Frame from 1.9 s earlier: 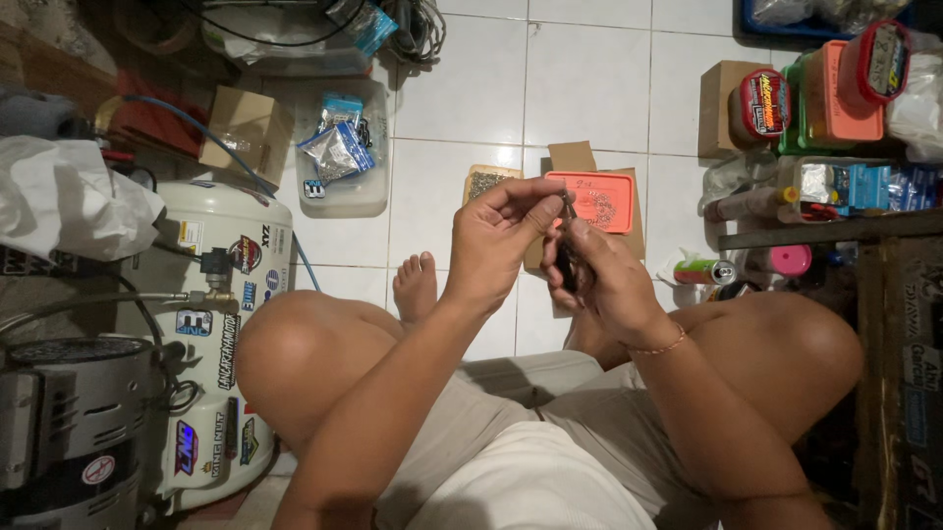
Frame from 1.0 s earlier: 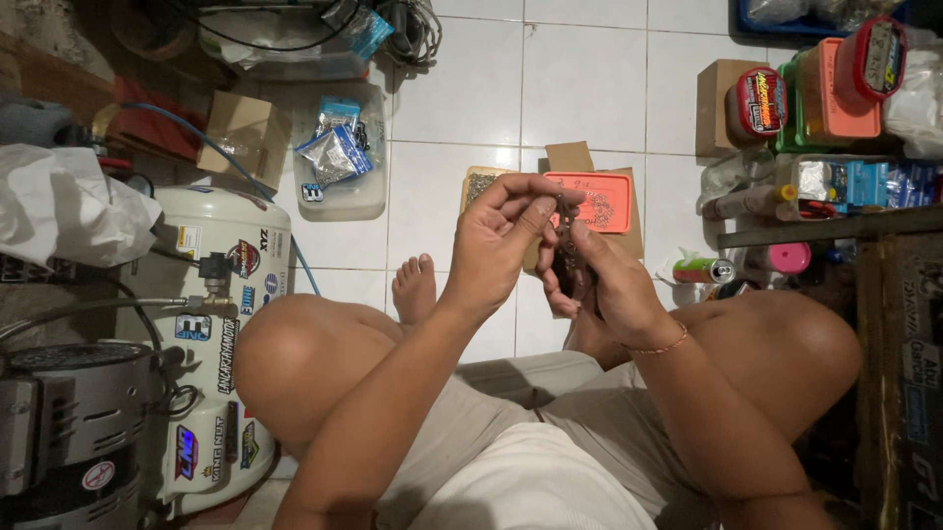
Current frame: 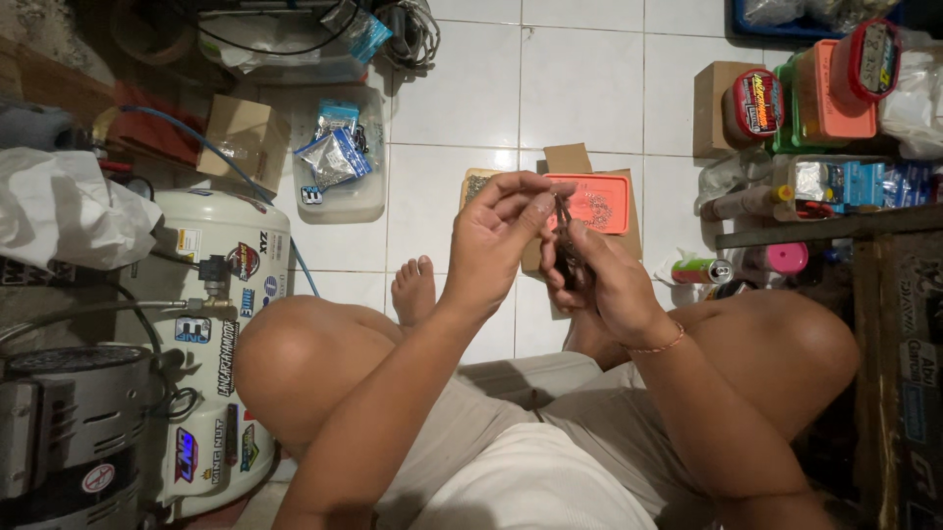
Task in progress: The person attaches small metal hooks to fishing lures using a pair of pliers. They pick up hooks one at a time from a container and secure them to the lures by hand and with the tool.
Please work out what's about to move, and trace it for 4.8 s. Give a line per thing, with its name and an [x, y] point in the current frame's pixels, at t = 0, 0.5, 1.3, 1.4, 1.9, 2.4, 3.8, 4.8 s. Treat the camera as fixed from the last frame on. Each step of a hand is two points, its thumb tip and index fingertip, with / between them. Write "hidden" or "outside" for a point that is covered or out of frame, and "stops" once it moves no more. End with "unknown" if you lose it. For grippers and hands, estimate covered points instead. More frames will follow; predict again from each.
black-handled needle-nose pliers: [567, 247] [569, 252] [568, 252] [569, 252] [569, 253] [563, 254] [575, 255] [604, 181]
small metal fishing lure: [560, 199] [561, 204] [562, 204] [563, 204] [560, 207] [558, 202] [563, 207] [521, 176]
left hand: [550, 196]/[548, 181] [552, 201]/[552, 189] [553, 203]/[555, 187] [553, 202]/[555, 188] [551, 204]/[551, 190] [549, 196]/[549, 187] [556, 210]/[554, 194] [512, 178]/[517, 163]
right hand: [577, 219]/[544, 261] [577, 221]/[537, 268] [576, 221]/[538, 270] [576, 221]/[537, 269] [580, 223]/[545, 266] [576, 225]/[532, 265] [592, 224]/[556, 282] [592, 180]/[580, 221]

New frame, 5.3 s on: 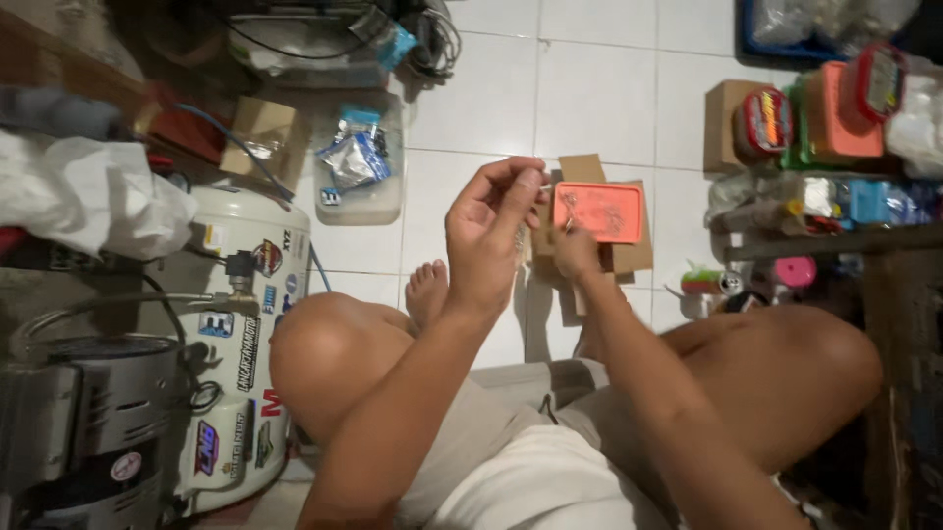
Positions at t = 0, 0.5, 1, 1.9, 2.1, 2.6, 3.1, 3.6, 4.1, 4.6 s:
black-handled needle-nose pliers: [569, 224] [589, 220] [587, 224] [648, 196] [660, 198] [638, 224] [606, 212] stops
small metal fishing lure: [541, 177] [546, 174] [554, 168] [596, 200] [597, 199] [579, 185] [585, 192] stops
small metal hook: hidden hidden hidden [599, 197] [600, 196] [583, 182] [590, 187] stops
left hand: [530, 177]/[534, 164] [539, 175]/[545, 162] [548, 168]/[551, 159] [596, 205]/[588, 193] [593, 202]/[584, 185] [580, 189]/[570, 171] [585, 198]/[576, 182] [584, 205]/[571, 190] [590, 205]/[581, 190] [587, 202]/[580, 186]
right hand: [557, 224]/[554, 239] [577, 217]/[585, 219] [578, 229]/[584, 229] [606, 201]/[600, 194] [613, 199]/[612, 191] [615, 216]/[609, 179] [609, 227]/[593, 186] [608, 229]/[592, 183] [607, 236]/[590, 197] [612, 232]/[592, 193]

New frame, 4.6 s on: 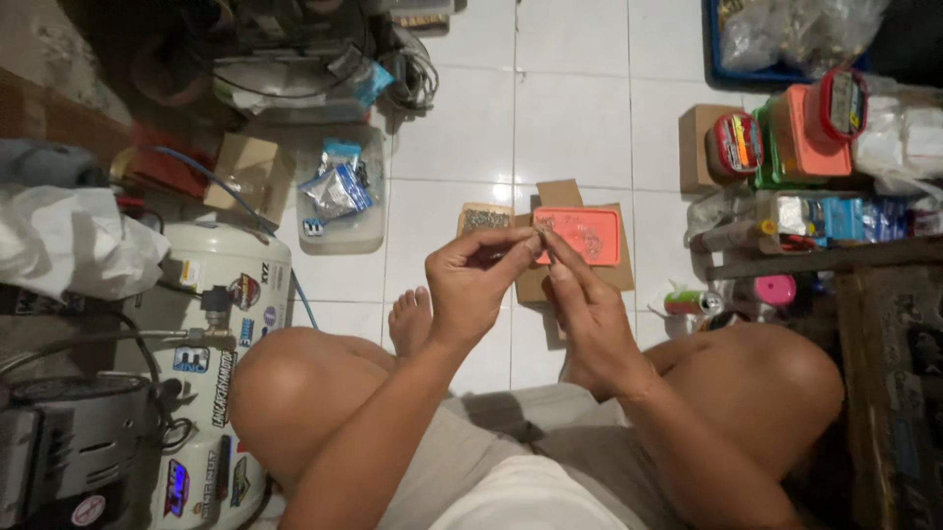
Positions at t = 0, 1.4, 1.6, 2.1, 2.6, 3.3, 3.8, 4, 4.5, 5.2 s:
black-handled needle-nose pliers: [551, 253] [550, 255] [552, 268] [551, 263] [545, 255] [555, 275] [567, 266] [614, 237] [644, 196] hidden
small metal fishing lure: [538, 234] [539, 233] [536, 229] [537, 234] [533, 239] [535, 234] [524, 230] [523, 234] [524, 232] [519, 223]
left hand: [536, 241]/[528, 227] [535, 243]/[532, 231] [535, 234]/[525, 218] [535, 238]/[524, 223] [533, 245]/[527, 234] [532, 238]/[524, 222] [519, 236]/[523, 225] [517, 238]/[522, 224] [521, 240]/[521, 226] [516, 232]/[516, 218]
right hand: [562, 270]/[541, 232] [557, 268]/[542, 226] [562, 259]/[545, 235] [555, 259]/[534, 283] [550, 265]/[550, 266] [558, 255]/[529, 283] [575, 242]/[552, 261] [631, 218]/[598, 234] [638, 192]/[633, 206] [589, 263]/[602, 275]

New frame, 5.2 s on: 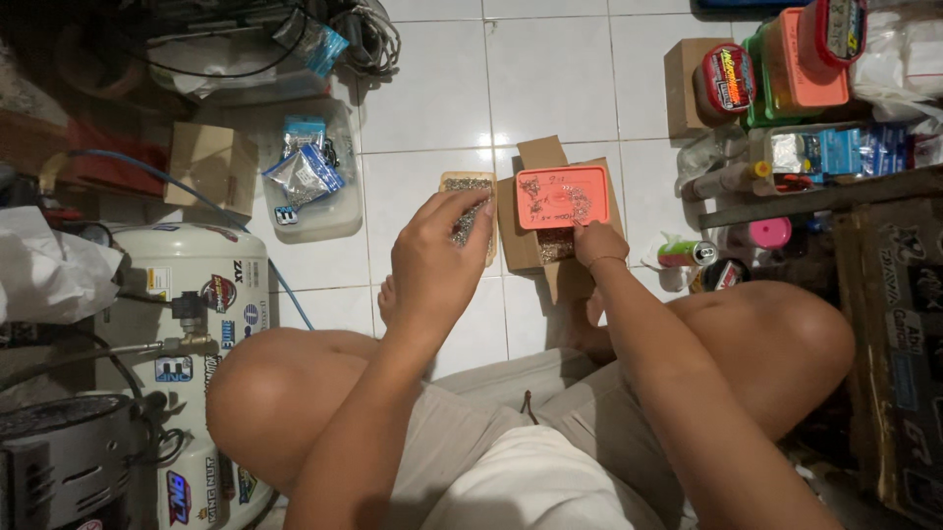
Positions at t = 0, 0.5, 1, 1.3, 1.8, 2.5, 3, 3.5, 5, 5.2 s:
black-handled needle-nose pliers: hidden hidden hidden [529, 171] [535, 205] [546, 264] [538, 258] [578, 206] [549, 200] [549, 201]
small metal fishing lure: [491, 199] [490, 199] [491, 200] [476, 187] [511, 214] [519, 218] [520, 215] [481, 186] stops
left hand: [487, 209]/[486, 193] [487, 207]/[485, 193] [488, 206]/[485, 193] [475, 194]/[462, 163] [509, 214]/[504, 191] [514, 217]/[512, 204] [523, 220]/[520, 203] [479, 192]/[474, 175] [471, 191]/[471, 177] [469, 191]/[469, 178]
right hand: [577, 224]/[591, 235] [574, 223]/[590, 233] [565, 217]/[571, 234] [517, 171]/[522, 177] [523, 233]/[508, 259] [550, 233]/[523, 276] [548, 237]/[518, 269] [568, 190]/[561, 227] [541, 205]/[547, 202] [541, 205]/[547, 202]

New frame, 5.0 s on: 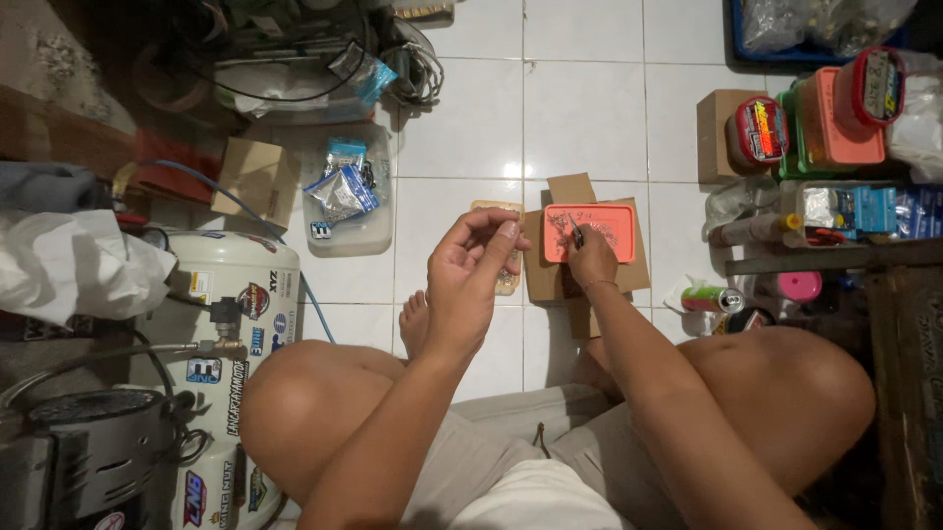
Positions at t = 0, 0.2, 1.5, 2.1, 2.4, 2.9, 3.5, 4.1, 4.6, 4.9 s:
black-handled needle-nose pliers: [576, 236] [576, 237] [596, 277] [578, 274] [555, 272] stops
small metal fishing lure: [517, 222] [515, 222] [549, 259] [538, 245] [536, 247] stops
small metal hook: hidden hidden [558, 258] [544, 242] [542, 245] stops
left hand: [513, 228]/[513, 215] [510, 228]/[511, 215] [546, 266]/[551, 239] [532, 252]/[525, 233] [536, 253]/[525, 236] stops
right hand: [568, 240]/[574, 237] [568, 240]/[574, 237] [557, 272]/[556, 262] [575, 282]/[557, 241] [564, 283]/[542, 241] [560, 284]/[542, 242] stops

